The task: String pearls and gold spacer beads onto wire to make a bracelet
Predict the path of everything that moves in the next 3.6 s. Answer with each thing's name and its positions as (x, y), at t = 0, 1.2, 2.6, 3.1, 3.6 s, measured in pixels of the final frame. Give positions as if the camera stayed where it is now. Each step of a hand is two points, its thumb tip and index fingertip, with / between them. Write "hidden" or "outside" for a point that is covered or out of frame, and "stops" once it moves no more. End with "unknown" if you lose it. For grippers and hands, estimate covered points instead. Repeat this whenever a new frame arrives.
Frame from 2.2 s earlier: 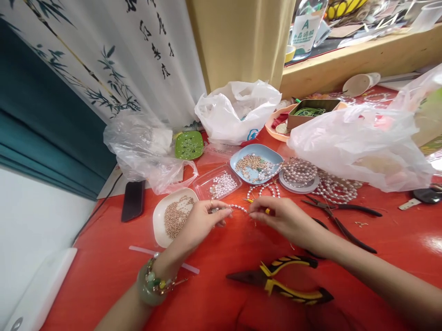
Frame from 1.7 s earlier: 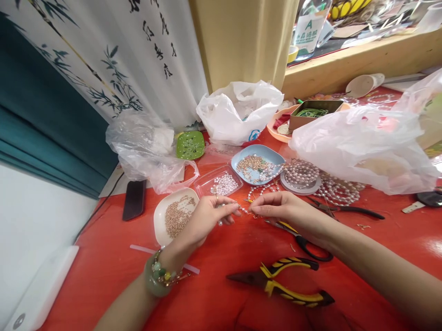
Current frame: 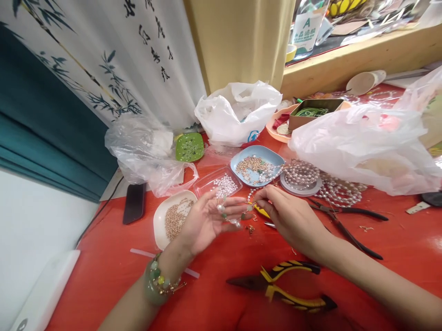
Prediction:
pearl and gold bead bracelet strand: (250, 200) (217, 214) (226, 229) stops
clear plastic tray of pearls: (218, 186) (218, 186) (230, 207) stops
black-handled scissors: (274, 227) (274, 227) (274, 227) (312, 236) (320, 222)
left hand: (222, 193)/(243, 202) (183, 209)/(183, 209) (196, 188)/(209, 194) (206, 201)/(204, 199) (213, 204)/(211, 201)
right hand: (262, 200)/(259, 207) (234, 206)/(222, 204) unknown

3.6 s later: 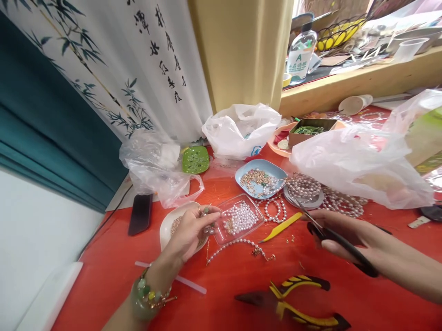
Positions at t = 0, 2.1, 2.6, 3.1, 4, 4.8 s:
black-handled scissors: (323, 233) (280, 216) (295, 224) (312, 233) stops
thin beading wire: hidden hidden hidden (219, 209) (222, 200) (225, 199)
left hand: (221, 215)/(218, 213) (227, 205)/(223, 204) (221, 213)/(223, 213) (221, 213)/(222, 222) (220, 201)/(226, 197) (223, 205)/(228, 202)
right hand: (311, 235)/(300, 220) (271, 220)/(269, 221) unknown

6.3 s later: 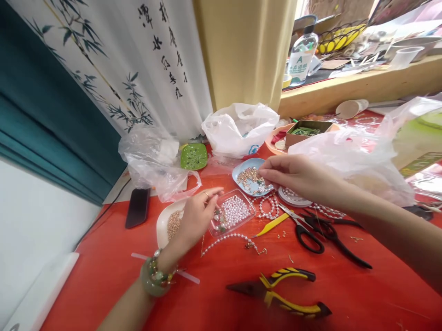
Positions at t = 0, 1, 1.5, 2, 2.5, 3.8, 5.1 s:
thin beading wire: (242, 182) (301, 211) (307, 197) hidden hidden hidden (239, 189)
left hand: (219, 197)/(225, 191) (297, 207)/(290, 201) (305, 215)/(298, 211) (262, 204)/(254, 184) (251, 194)/(249, 198) unknown
right hand: (260, 172)/(269, 184) (329, 237)/(310, 241) (325, 191)/(312, 194) (325, 185)/(312, 189) (294, 191)/(286, 177) (282, 175)/(276, 180) (249, 198)/(253, 207)

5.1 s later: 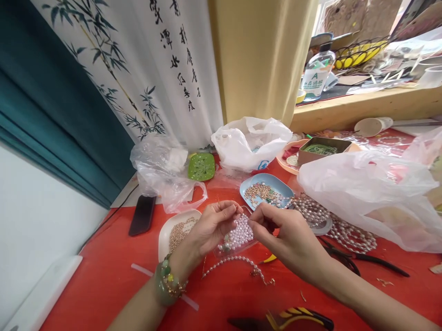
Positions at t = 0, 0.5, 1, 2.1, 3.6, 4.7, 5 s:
left hand: (240, 208)/(238, 210) (241, 211)/(241, 213) (241, 209)/(242, 212) (228, 227)/(234, 229) (229, 214)/(224, 214) (230, 216)/(227, 217) (231, 216)/(227, 217)
right hand: (257, 223)/(261, 235) (258, 223)/(260, 234) (254, 220)/(257, 231) (251, 211)/(252, 218) (250, 220)/(257, 232) (251, 220)/(257, 231) (251, 216)/(256, 228)

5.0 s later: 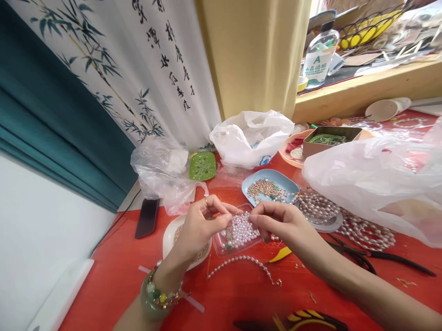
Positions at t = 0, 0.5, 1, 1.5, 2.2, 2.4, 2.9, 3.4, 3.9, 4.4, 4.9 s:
thin beading wire: (246, 211) (243, 211) (241, 210) (242, 213) (240, 217) (240, 217) (233, 218) (231, 224) (231, 223) (237, 218) (245, 217)
left hand: (230, 217)/(226, 219) (234, 218)/(228, 218) (235, 216)/(228, 215) (238, 219)/(235, 219) (236, 216)/(229, 216) (236, 216)/(228, 216) (228, 206)/(219, 205) (229, 207)/(220, 205) (229, 206)/(221, 201) (232, 213)/(231, 208) (251, 224)/(246, 225)
right hand: (250, 217)/(256, 230) (246, 214)/(247, 223) (241, 222)/(241, 227) (241, 222)/(242, 228) (238, 229)/(237, 235) (238, 229)/(238, 236) (236, 230)/(240, 249) (231, 240)/(230, 256) (232, 233)/(238, 253) (240, 224)/(238, 233) (249, 217)/(248, 226)

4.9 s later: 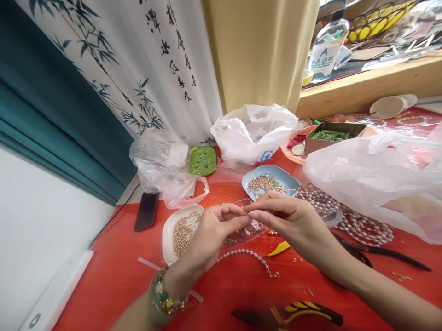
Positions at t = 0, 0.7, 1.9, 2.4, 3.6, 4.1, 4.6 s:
left hand: (253, 218)/(247, 219) (250, 221)/(246, 220) (242, 215)/(242, 222) (244, 217)/(244, 222) (243, 217)/(246, 222) (243, 226)/(250, 222) (247, 224)/(249, 227)
right hand: (251, 211)/(249, 220) (255, 206)/(251, 219) (264, 217)/(261, 229) (264, 219)/(263, 232) (264, 217)/(263, 230) (263, 220)/(262, 229) (261, 221)/(251, 220)

